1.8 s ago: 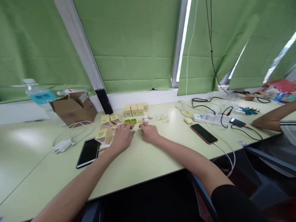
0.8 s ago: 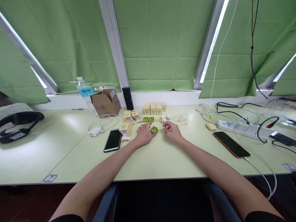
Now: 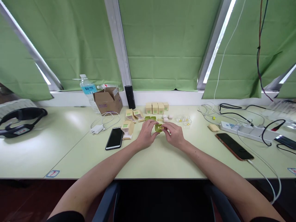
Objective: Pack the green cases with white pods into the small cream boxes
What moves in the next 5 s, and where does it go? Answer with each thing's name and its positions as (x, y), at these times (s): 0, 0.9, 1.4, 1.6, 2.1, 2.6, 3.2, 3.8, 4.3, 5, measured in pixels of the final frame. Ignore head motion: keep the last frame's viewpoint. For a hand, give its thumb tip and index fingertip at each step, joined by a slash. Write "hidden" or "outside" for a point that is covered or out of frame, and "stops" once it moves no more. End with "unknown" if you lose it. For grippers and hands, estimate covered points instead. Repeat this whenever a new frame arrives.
green plastic case: (158, 128) (159, 130) (159, 128) (158, 128) (159, 129) (159, 130) (158, 126) (160, 123) (162, 122) (160, 125)
left hand: (158, 132)/(159, 125) (160, 134)/(160, 127) (159, 132)/(159, 124) (160, 132)/(159, 125) (159, 133)/(160, 126) (160, 133)/(160, 126) (159, 130)/(158, 122) (153, 124)/(156, 123) (159, 125)/(158, 129) (159, 126)/(157, 130)
right hand: (163, 128)/(160, 129) (163, 129)/(160, 131) (164, 129)/(160, 129) (164, 129)/(159, 129) (164, 129)/(160, 130) (163, 129)/(160, 131) (162, 131)/(161, 126) (162, 128)/(164, 126) (163, 127)/(165, 124) (160, 130)/(165, 122)

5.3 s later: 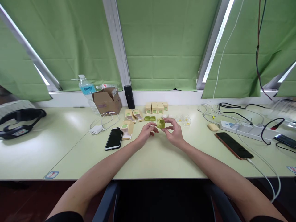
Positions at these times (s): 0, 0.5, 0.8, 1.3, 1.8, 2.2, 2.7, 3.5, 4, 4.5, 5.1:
green plastic case: (161, 124) (159, 127) (159, 126) (158, 126) (159, 126) (159, 126) (157, 124) (155, 123) (155, 124) (156, 127) (157, 128)
white pod: hidden hidden hidden hidden hidden hidden hidden (164, 119) (165, 122) (161, 126) (161, 127)
left hand: (156, 126)/(156, 127) (158, 132)/(158, 123) (159, 131)/(158, 123) (158, 130)/(158, 123) (158, 130)/(158, 123) (158, 130)/(158, 123) (157, 128)/(155, 121) (155, 127)/(153, 120) (154, 129)/(154, 122) (156, 131)/(157, 124) (158, 131)/(159, 124)
right hand: (162, 128)/(164, 122) (163, 130)/(158, 127) (162, 131)/(158, 127) (163, 130)/(157, 127) (163, 130)/(157, 128) (162, 130)/(157, 129) (162, 129)/(159, 122) (167, 121)/(165, 120) (164, 123)/(165, 120) (159, 127)/(160, 126) (159, 127)/(159, 126)

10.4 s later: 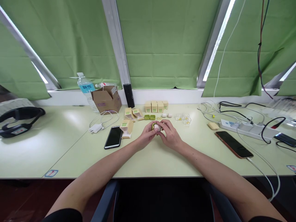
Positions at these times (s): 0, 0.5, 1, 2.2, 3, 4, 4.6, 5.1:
green plastic case: (154, 127) (155, 128) (153, 125) (150, 119) (153, 123) (155, 129) (156, 129) (160, 127)
white pod: (157, 128) (157, 128) (156, 123) (153, 119) hidden hidden hidden hidden
clear plastic cover: hidden hidden hidden (160, 125) (157, 133) stops
left hand: (159, 129)/(159, 124) (158, 135)/(160, 126) (153, 123)/(156, 119) (153, 123)/(150, 114) (154, 128)/(156, 119) (153, 133)/(159, 124) (154, 133)/(159, 125) (153, 129)/(155, 123)
right hand: (159, 131)/(156, 123) (159, 131)/(155, 124) (159, 130)/(161, 119) (166, 133)/(160, 132) (161, 138)/(156, 137) (157, 142)/(150, 139) (157, 143)/(151, 140) (157, 139)/(153, 130)

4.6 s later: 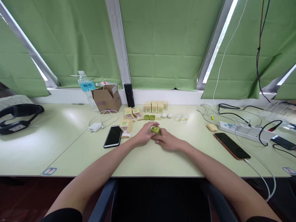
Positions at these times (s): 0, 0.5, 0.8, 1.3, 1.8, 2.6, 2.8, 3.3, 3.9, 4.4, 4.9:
small cream box: (127, 127) (127, 127) (127, 127) (127, 127) (125, 125) (144, 113) (157, 116) (160, 122) stops
left hand: (153, 133)/(158, 126) (152, 129)/(154, 123) (154, 127)/(155, 126) (155, 132)/(156, 128) (148, 126)/(148, 119) (141, 120)/(143, 114) (154, 124)/(155, 118) (154, 128)/(157, 118) (158, 127)/(158, 121) (158, 135)/(159, 117) (159, 129)/(157, 118)
right hand: (156, 143)/(150, 140) (156, 139)/(153, 130) (159, 136)/(156, 128) (163, 132)/(161, 127) (165, 132)/(162, 126) (163, 129)/(158, 120) (162, 132)/(154, 120) (164, 127)/(162, 118) (162, 129)/(160, 120) (164, 124)/(164, 117) (164, 126)/(161, 118)

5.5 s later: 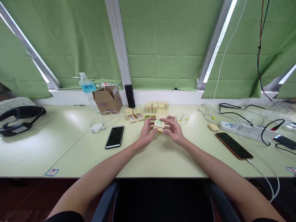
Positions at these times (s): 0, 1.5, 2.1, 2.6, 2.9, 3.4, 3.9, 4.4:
green plastic case: (160, 130) (160, 130) (159, 129) (159, 128) (162, 128) (163, 128) (168, 119) (164, 122)
small cream box: (160, 122) (160, 121) (156, 118) (150, 124) (151, 125) (152, 124) (159, 128) (163, 133)
clear plastic cover: hidden hidden hidden (159, 132) (161, 132) (162, 131) (165, 122) (161, 125)
small white ring-topped pin: hidden hidden hidden hidden (162, 126) (163, 126) (171, 117) (166, 120)
left hand: (159, 128)/(155, 120) (159, 127)/(156, 122) (157, 127)/(151, 121) (150, 127)/(145, 118) (153, 129)/(146, 117) (152, 127)/(148, 118) (155, 131)/(158, 123) (159, 134)/(162, 126)
right hand: (162, 131)/(161, 120) (162, 129)/(160, 122) (158, 137)/(153, 127) (160, 133)/(161, 120) (163, 133)/(162, 124) (162, 132)/(161, 124) (165, 123)/(170, 114) (162, 127)/(167, 118)

